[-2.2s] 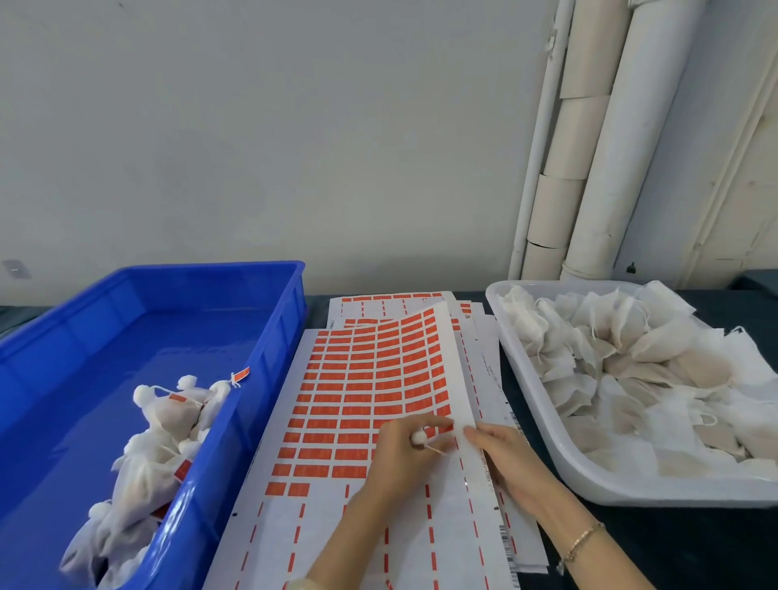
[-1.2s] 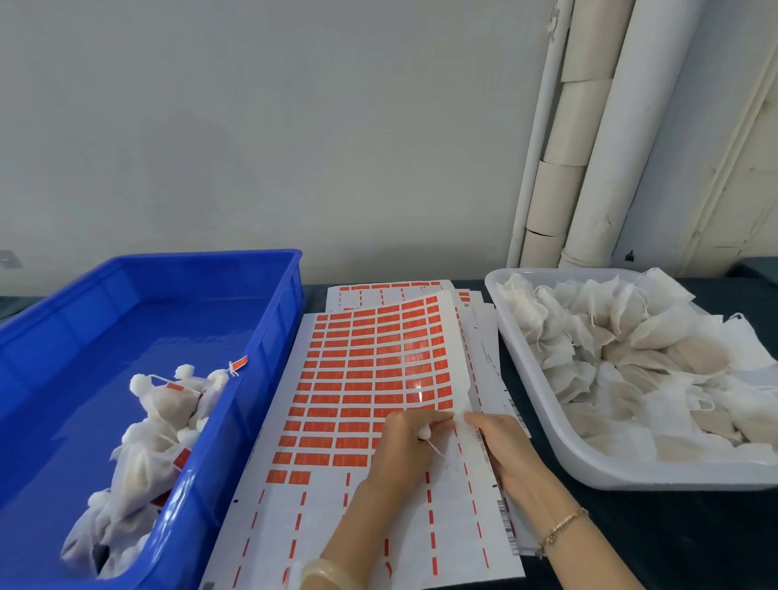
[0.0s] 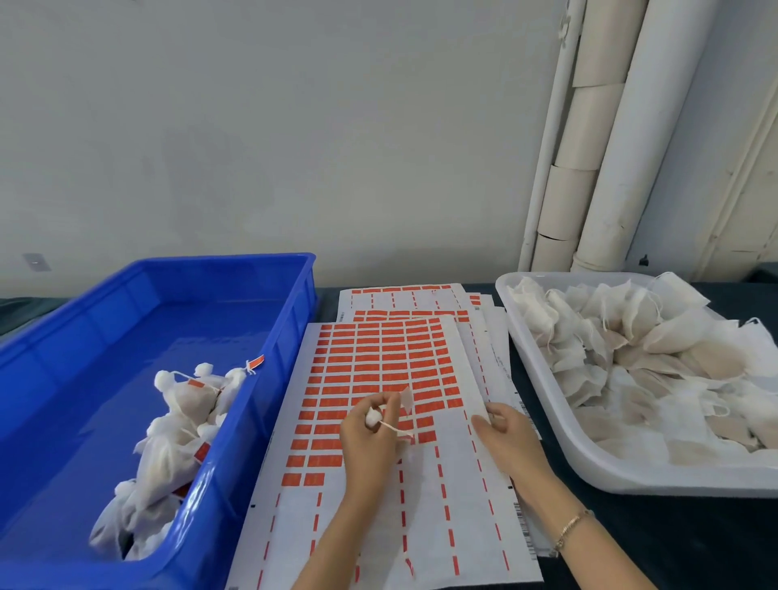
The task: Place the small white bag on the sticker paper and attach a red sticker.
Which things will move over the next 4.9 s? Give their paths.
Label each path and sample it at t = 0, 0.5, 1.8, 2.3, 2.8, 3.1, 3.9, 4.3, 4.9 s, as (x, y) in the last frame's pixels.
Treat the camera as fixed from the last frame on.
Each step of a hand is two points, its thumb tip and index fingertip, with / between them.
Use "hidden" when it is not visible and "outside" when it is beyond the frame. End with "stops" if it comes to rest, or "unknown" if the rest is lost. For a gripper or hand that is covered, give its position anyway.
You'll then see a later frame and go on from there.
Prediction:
small white drawstring bag: (374, 422) (389, 442) (373, 449) (370, 457) (368, 461) (370, 475) (367, 460) (380, 456) (381, 458)
red sticker: (405, 399) (427, 404) (443, 414) (426, 441) (422, 440) (416, 450) (448, 420) (430, 435) (430, 440)
left hand: (399, 394)/(399, 395) (422, 403)/(415, 396) (408, 420)/(406, 415) (398, 423)/(398, 417) (390, 417)/(396, 416) (373, 419)/(394, 421) (418, 443)/(416, 438) (431, 436)/(428, 429) (430, 436)/(425, 435)
right hand: (467, 414)/(469, 413) (420, 408)/(420, 392) (449, 395)/(425, 424) (421, 415)/(400, 455) (416, 418)/(384, 445) (418, 428)/(381, 448) (442, 403)/(437, 401) (424, 415)/(419, 416) (420, 429)/(414, 405)

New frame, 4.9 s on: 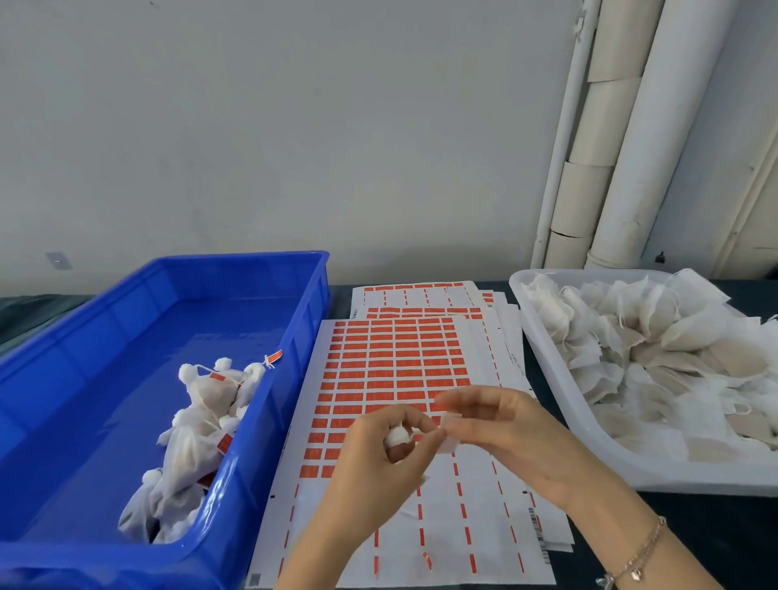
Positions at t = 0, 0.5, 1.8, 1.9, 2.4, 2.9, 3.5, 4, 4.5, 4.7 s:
small white drawstring bag: (400, 450) (397, 460) (391, 499) (388, 497) (388, 496) (390, 500) (401, 489) (365, 458) (204, 461) (173, 477)
red sticker: (449, 433) (440, 420) (446, 439) (444, 438) (436, 437) (438, 430) (436, 417) (395, 416) (168, 380) (135, 388)
left hand: (448, 429)/(444, 428) (437, 419)/(435, 423) (433, 434)/(436, 448) (431, 433)/(431, 449) (424, 426)/(419, 456) (432, 431)/(435, 450) (431, 409)/(433, 430) (389, 406)/(396, 414) (164, 392)/(201, 394) (124, 433)/(171, 391)
right hand: (439, 422)/(432, 399) (441, 419)/(437, 408) (450, 433)/(433, 422) (449, 434)/(431, 420) (444, 440)/(427, 427) (444, 436)/(431, 419) (451, 443)/(433, 417) (389, 425)/(386, 411) (180, 424)/(195, 374) (108, 475)/(140, 397)

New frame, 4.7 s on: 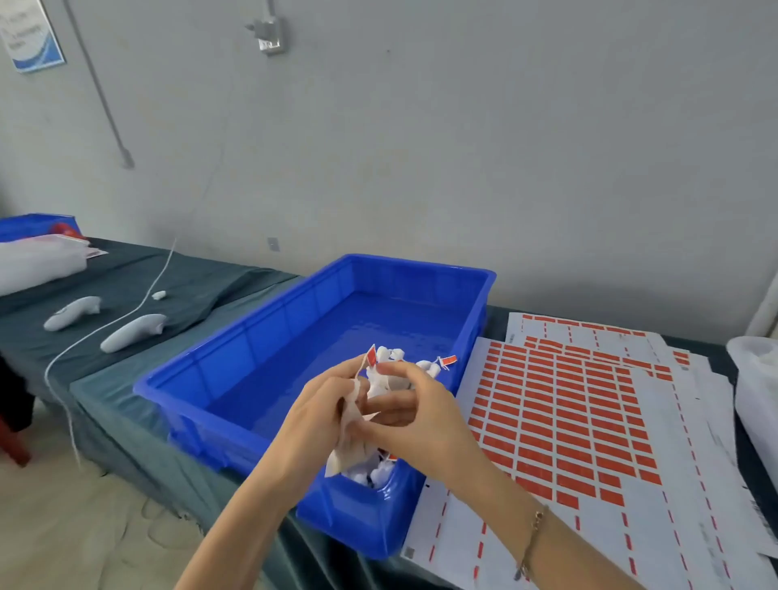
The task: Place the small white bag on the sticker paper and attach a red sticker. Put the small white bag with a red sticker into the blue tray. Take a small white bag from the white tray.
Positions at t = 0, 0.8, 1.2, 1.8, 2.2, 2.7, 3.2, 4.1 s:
small white drawstring bag: (350, 435) (343, 452) stops
small white drawstring bag: hidden hidden hidden outside outside outside (728, 411) (684, 457)
left hand: (357, 388)/(395, 367) (436, 376)/(449, 357) outside outside outside outside (742, 399)/(740, 410) (701, 424)/(699, 422)
right hand: (347, 417)/(371, 365) (427, 400)/(425, 366) outside outside outside outside outside (688, 392)/(659, 383)

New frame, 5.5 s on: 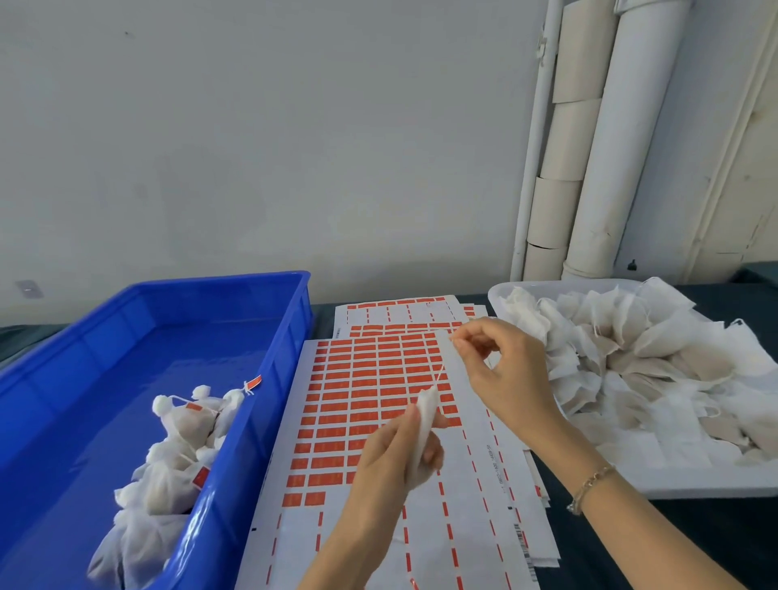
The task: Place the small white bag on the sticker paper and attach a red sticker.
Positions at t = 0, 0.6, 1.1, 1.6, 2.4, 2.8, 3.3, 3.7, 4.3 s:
small white drawstring bag: (424, 435) (400, 420) (404, 430) (401, 440) (416, 442) (423, 447) (423, 442) (422, 462) (414, 443)
left hand: (430, 407)/(453, 420) (411, 415)/(419, 397) (407, 404)/(404, 395) (398, 404)/(403, 405) (422, 413)/(429, 411) (425, 417)/(433, 417) (425, 411)/(425, 408) (414, 401)/(443, 419) (415, 416)/(429, 423)
right hand: (452, 340)/(453, 337) (411, 435)/(405, 439) (408, 405)/(424, 391) (409, 419)/(411, 415) (415, 436)/(410, 415) (428, 427)/(437, 428) (437, 412)/(440, 404) (435, 397)/(434, 384) (469, 425)/(468, 402)

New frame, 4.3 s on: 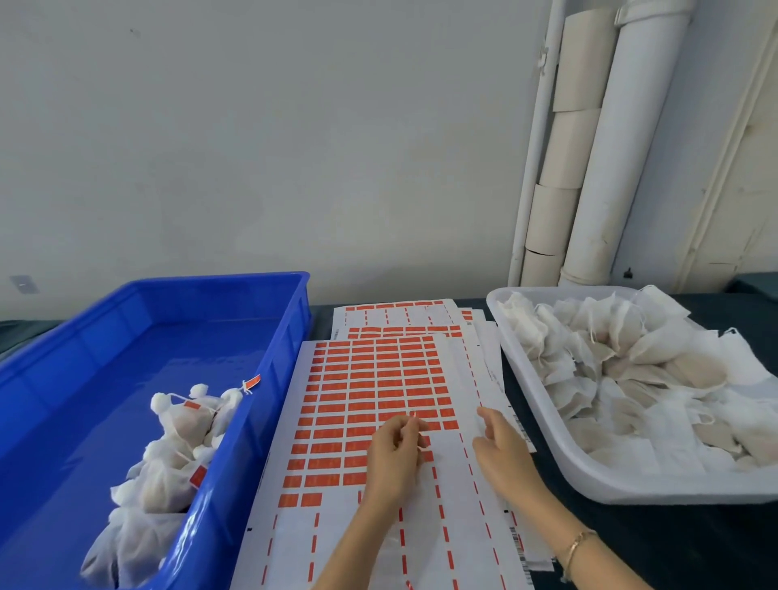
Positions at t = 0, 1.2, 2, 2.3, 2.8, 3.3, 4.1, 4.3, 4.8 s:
small white drawstring bag: (411, 445) (434, 440) (435, 453) (436, 454) (436, 453) (408, 433) (384, 452) (377, 448) (373, 460)
red sticker: (450, 425) (453, 419) (453, 421) (453, 427) (453, 426) (432, 414) (429, 419) (441, 424) (435, 435)
left hand: (413, 418)/(427, 425) (455, 430)/(457, 409) (455, 439)/(459, 419) (452, 439)/(461, 419) (450, 439)/(457, 419) (429, 414)/(429, 404) (417, 412)/(411, 395) (405, 399)/(400, 388) (391, 429)/(390, 407)
right hand: (466, 428)/(466, 405) (474, 411)/(452, 415) (474, 412)/(455, 421) (474, 411)/(452, 417) (470, 423)/(456, 432) (470, 424)/(454, 432) (425, 411)/(423, 399) (434, 418)/(428, 417) (428, 426)/(420, 442)

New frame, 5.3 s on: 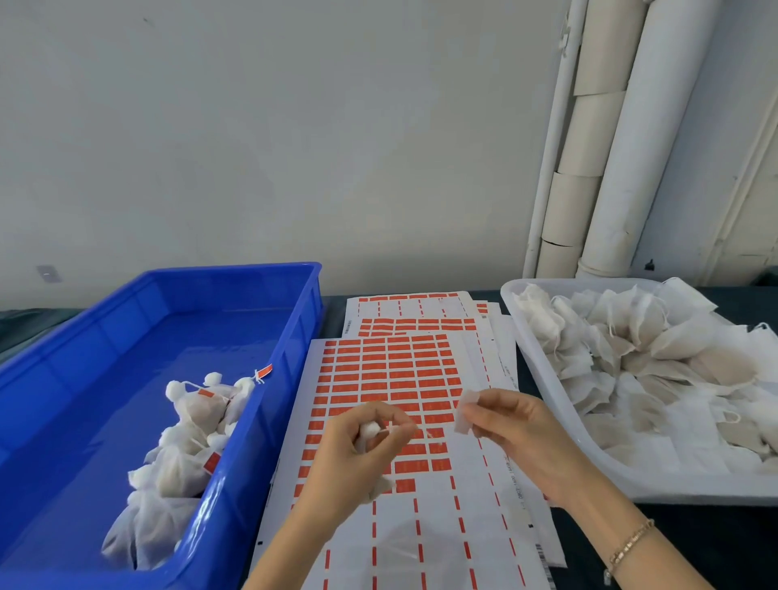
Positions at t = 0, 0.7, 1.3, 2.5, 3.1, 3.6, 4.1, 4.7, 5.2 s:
small white drawstring bag: (374, 457) (389, 463) (379, 468) (392, 494) (394, 509) (394, 512) (394, 501) (352, 478) (170, 454)
red sticker: (466, 411) (436, 432) (414, 423) (431, 434) (435, 443) (435, 442) (430, 438) (406, 417) (200, 443)
left hand: (418, 422)/(415, 422) (430, 426)/(424, 426) (408, 417)/(404, 423) (423, 429)/(421, 431) (424, 437)/(433, 449) (423, 440)/(410, 469) (426, 431)/(428, 438) (354, 441)/(371, 416) (168, 425)/(185, 408)
right hand: (461, 411)/(451, 406) (433, 425)/(424, 415) (454, 409)/(444, 407) (440, 422)/(437, 407) (442, 433)/(437, 418) (447, 449)/(436, 429) (449, 450)/(441, 443) (409, 408)/(409, 401) (169, 450)/(176, 434)

